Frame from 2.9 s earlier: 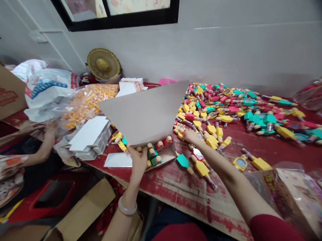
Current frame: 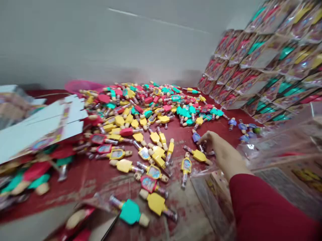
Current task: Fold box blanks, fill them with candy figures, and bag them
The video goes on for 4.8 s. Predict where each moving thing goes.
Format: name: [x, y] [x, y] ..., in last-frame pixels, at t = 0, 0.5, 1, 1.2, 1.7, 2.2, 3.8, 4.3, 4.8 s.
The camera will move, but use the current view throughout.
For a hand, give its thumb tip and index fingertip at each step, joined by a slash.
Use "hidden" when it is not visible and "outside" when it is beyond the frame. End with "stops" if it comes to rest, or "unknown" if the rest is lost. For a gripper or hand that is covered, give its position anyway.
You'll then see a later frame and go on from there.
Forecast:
purple candy figure: hidden [173, 169] [103, 240] outside [99, 233] outside outside outside outside
purple candy figure: [207, 131] [181, 143] stops
red candy figure: [150, 184] [150, 184] [150, 184] [150, 184] [150, 184] [151, 187] [96, 228] [93, 234] [92, 239]
red candy figure: [103, 149] [103, 149] [103, 149] [103, 149] [103, 149] [103, 149] [115, 158] [133, 155] [119, 221]

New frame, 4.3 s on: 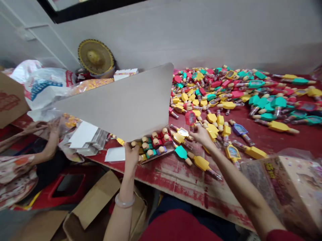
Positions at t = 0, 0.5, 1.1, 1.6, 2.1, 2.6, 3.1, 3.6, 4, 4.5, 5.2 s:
pink printed candy display box: [150, 139] [150, 140] [151, 140] [148, 142] [159, 160] [154, 145] [154, 144] [151, 148] [172, 163] [188, 156] [193, 156]
red candy figure: [167, 139] [166, 141] [166, 141] [155, 147] hidden hidden hidden hidden hidden hidden hidden
red candy figure: [191, 118] [173, 148] [171, 148] [160, 153] hidden hidden hidden hidden hidden hidden hidden
clear plastic bag: [115, 155] [115, 155] [115, 155] [115, 155] [115, 155] [115, 155] [115, 155] [115, 155] [115, 155] [132, 153] [144, 122]
left hand: [137, 145]/[132, 144] [138, 145]/[133, 142] [138, 145]/[133, 142] [127, 136]/[122, 130] [151, 187]/[148, 183] [142, 164]/[140, 159] [143, 162]/[143, 161] [143, 163]/[144, 160] [154, 185]/[152, 176] [159, 161]/[160, 155] [138, 99]/[138, 110]
right hand: [188, 134]/[190, 134] [171, 149]/[171, 145] [178, 148]/[176, 142] [163, 128]/[168, 120] unknown

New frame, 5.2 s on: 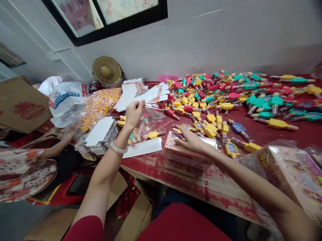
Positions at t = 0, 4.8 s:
pink printed candy display box: [190, 149] [190, 185]
clear plastic bag: [148, 123] [191, 182]
left hand: [143, 101]/[143, 110] [162, 133]/[161, 138]

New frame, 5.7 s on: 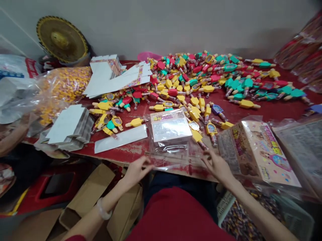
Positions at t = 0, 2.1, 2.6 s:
left hand: [154, 166]/[151, 162] [140, 151]/[139, 142] [147, 156]/[150, 155]

